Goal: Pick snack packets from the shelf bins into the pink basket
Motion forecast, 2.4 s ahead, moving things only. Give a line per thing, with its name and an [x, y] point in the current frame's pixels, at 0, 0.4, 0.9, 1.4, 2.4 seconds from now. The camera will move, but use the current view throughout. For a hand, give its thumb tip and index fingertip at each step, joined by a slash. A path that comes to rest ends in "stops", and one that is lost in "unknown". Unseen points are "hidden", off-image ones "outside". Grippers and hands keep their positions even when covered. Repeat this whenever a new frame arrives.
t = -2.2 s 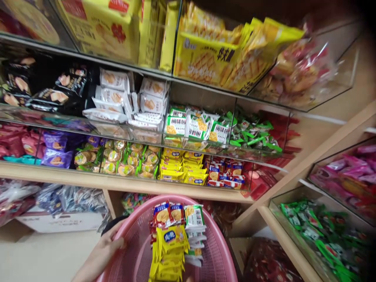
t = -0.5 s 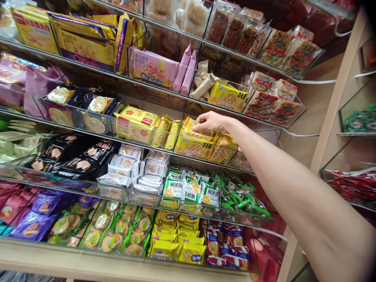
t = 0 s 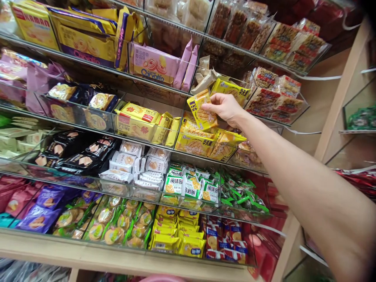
yellow waffle snack packet: [203, 110] [214, 105] outside outside hidden
right hand: [201, 108]/[206, 106] [216, 94]/[212, 91] outside outside outside

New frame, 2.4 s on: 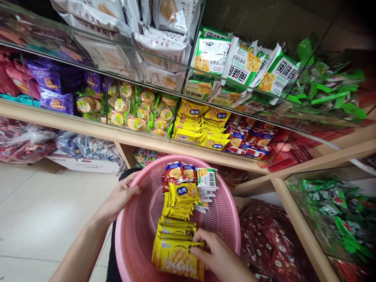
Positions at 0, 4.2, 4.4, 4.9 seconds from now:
pink plastic basket: [176, 226] [182, 190] [177, 222] [178, 229]
yellow waffle snack packet: [179, 259] hidden [185, 270] [185, 270]
yellow waffle snack packet: hidden hidden [221, 182] [209, 254]

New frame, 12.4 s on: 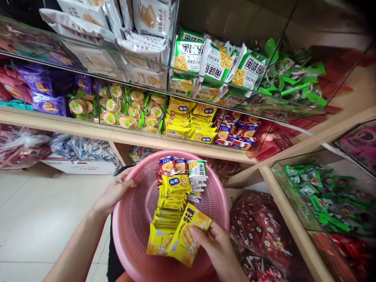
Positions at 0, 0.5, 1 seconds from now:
yellow waffle snack packet: [189, 235] [181, 243] [173, 241]
right hand: [193, 227]/[191, 217] [189, 235]/[194, 216] [183, 244]/[187, 226]

